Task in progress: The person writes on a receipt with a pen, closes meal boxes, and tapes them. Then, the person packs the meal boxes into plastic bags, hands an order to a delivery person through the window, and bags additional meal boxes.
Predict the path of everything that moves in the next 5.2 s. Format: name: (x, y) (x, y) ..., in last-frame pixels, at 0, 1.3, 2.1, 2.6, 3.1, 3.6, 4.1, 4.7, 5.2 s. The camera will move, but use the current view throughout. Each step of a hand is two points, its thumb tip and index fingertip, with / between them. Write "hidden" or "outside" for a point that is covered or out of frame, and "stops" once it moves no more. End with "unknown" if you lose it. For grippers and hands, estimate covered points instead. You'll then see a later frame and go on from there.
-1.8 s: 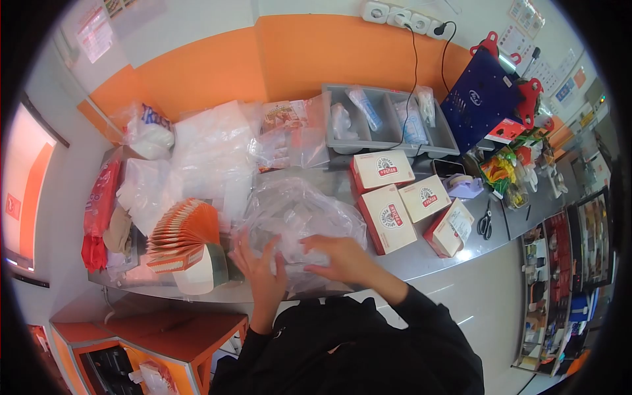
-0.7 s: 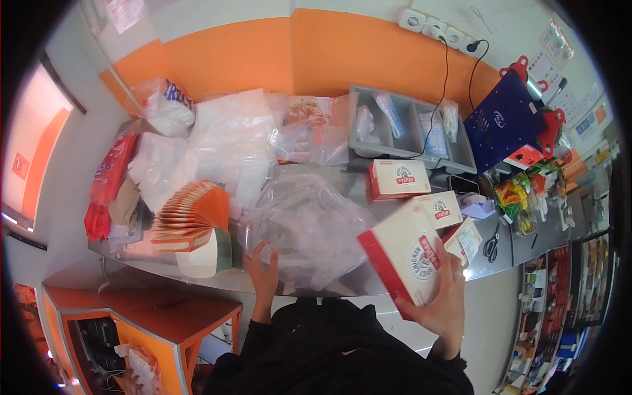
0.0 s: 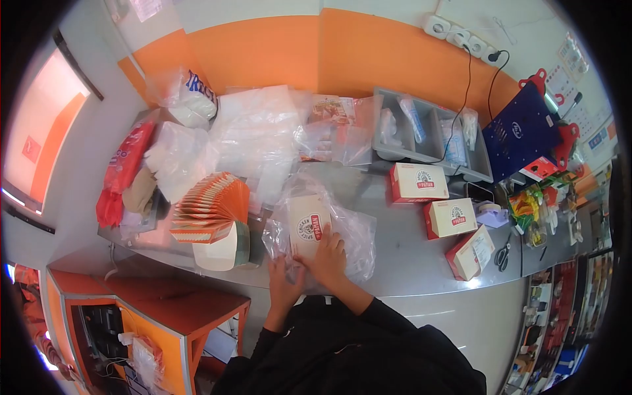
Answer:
clear plastic bag: (324, 232) (312, 235) (319, 231) (335, 227) (336, 221) (341, 214) (317, 219) (328, 224) (325, 223)
cream and red meal box: (419, 183) (403, 213) (367, 237) (350, 221) stops
cream and red meal box: (450, 218) (450, 218) (450, 218) (450, 218) (454, 217) (427, 232) (377, 232) (309, 214) (308, 215)
left hand: (300, 273)/(285, 253) (373, 253)/(345, 226) (394, 247)/(389, 228) (405, 249)/(395, 229) (411, 222)/(398, 192) (343, 228)/(325, 203) (284, 200)/(287, 198) (307, 265)/(307, 234) (309, 252)/(297, 233)
right hand: (296, 258)/(331, 224) (420, 222)/(417, 218) (389, 238)/(381, 242) (357, 231)/(366, 219) (453, 216)/(448, 239) (436, 239)/(432, 238) (401, 223)/(391, 226) (325, 213)/(328, 221) (355, 292)/(362, 290)

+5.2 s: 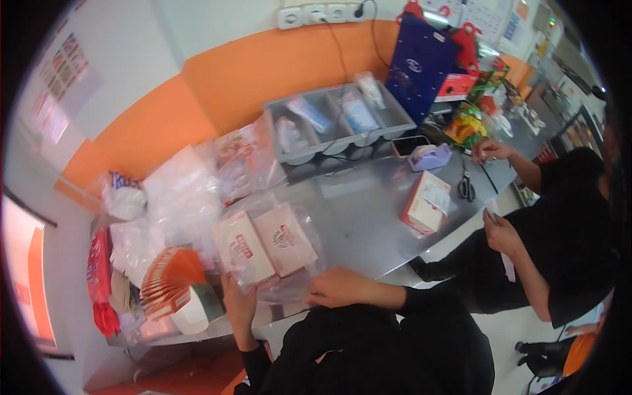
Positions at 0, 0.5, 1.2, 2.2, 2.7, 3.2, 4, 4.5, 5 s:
meal box with taped receipt: (427, 203) (426, 203) (424, 202) (413, 216) (410, 200) (411, 208) (310, 243) (288, 230) (287, 229)
left hand: (256, 284)/(238, 273) (228, 285)/(206, 266) (220, 282)/(201, 265) (230, 285)/(221, 275) (406, 253)/(390, 233) (399, 218)/(385, 208) (360, 254)/(352, 242) (348, 275)/(334, 253) (312, 260)/(293, 231)
right hand: (309, 301)/(318, 296) (433, 192)/(430, 199) (453, 199)/(443, 218) (391, 195)/(401, 193) (315, 239)/(309, 235) (418, 206)/(418, 204) (303, 229)/(299, 235) (282, 220)/(298, 214) (325, 211)/(331, 186)

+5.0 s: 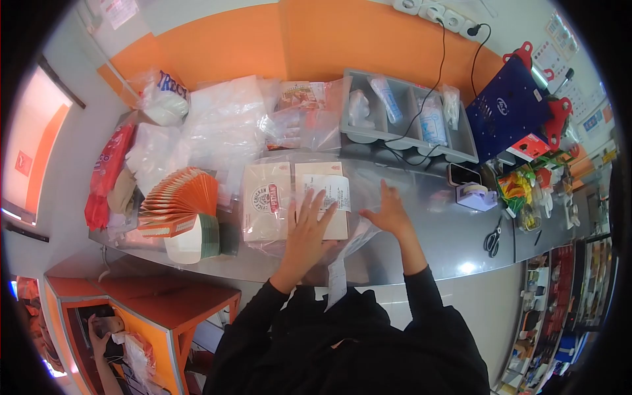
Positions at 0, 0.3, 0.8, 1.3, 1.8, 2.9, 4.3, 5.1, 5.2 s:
clear plastic bag: (308, 209) (311, 209) (312, 209) (314, 213) (313, 212) (282, 174) (285, 190) (328, 202) (329, 204)
cream and red meal box: (267, 201) (267, 201) (267, 201) (275, 198) (275, 200) (272, 219) (272, 219) (299, 193) (307, 180)
meal box with taped receipt: (322, 200) (320, 201) (320, 201) (320, 201) (320, 201) (320, 201) (320, 201) (336, 232) (326, 236)
left hand: (337, 243)/(334, 207) (293, 212)/(253, 196) (273, 236)/(265, 210) (327, 242)/(312, 217) (323, 245)/(300, 214) (173, 134)/(170, 126) (300, 196)/(302, 177) (334, 201)/(348, 192) (344, 201)/(356, 190)
right hand: (367, 200)/(385, 180) (376, 235)/(383, 220) (384, 228)/(388, 213) (397, 228)/(394, 224) (416, 220)/(408, 220) (373, 106)/(371, 102) (269, 182)/(277, 165) (348, 220)/(363, 187) (349, 224)/(375, 202)

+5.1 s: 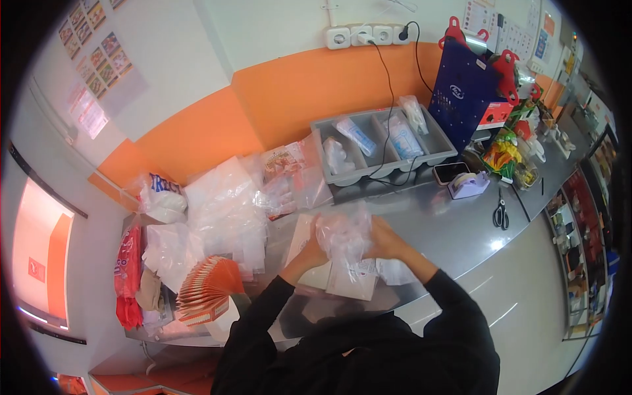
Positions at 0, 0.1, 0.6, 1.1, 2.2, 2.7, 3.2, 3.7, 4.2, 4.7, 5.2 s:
clear plastic bag: (338, 249) (339, 251) (328, 250) (344, 235) (324, 237) (333, 231) (332, 236) (326, 236) stops
cream and red meal box: (309, 252) (311, 240) (313, 230) hidden (349, 249) (342, 249) stops
meal box with taped receipt: (354, 272) (345, 278) (335, 270) hidden (324, 219) (319, 216) stops
black cable tie: hidden hidden hidden hidden (426, 154) (403, 179) (372, 210) (335, 244) (320, 228) (320, 233) (322, 239)
left hand: (342, 247)/(350, 236) (349, 245)/(355, 232) (331, 247)/(337, 234) (341, 232)/(338, 212) (314, 240)/(309, 240) (327, 230)/(313, 210) (333, 244)/(325, 232) (319, 239)/(313, 234) (314, 235)/(315, 232) (312, 236)/(313, 229) (314, 241)/(310, 232)
right hand: (360, 258)/(362, 225) (362, 261)/(377, 234) (363, 246)/(364, 203) (347, 263)/(360, 228) (421, 141)/(421, 141) (335, 250)/(337, 249) (325, 246)/(330, 240) (327, 245)/(332, 240) (328, 239)/(331, 232) (324, 232)/(323, 228) (325, 234)/(322, 235)

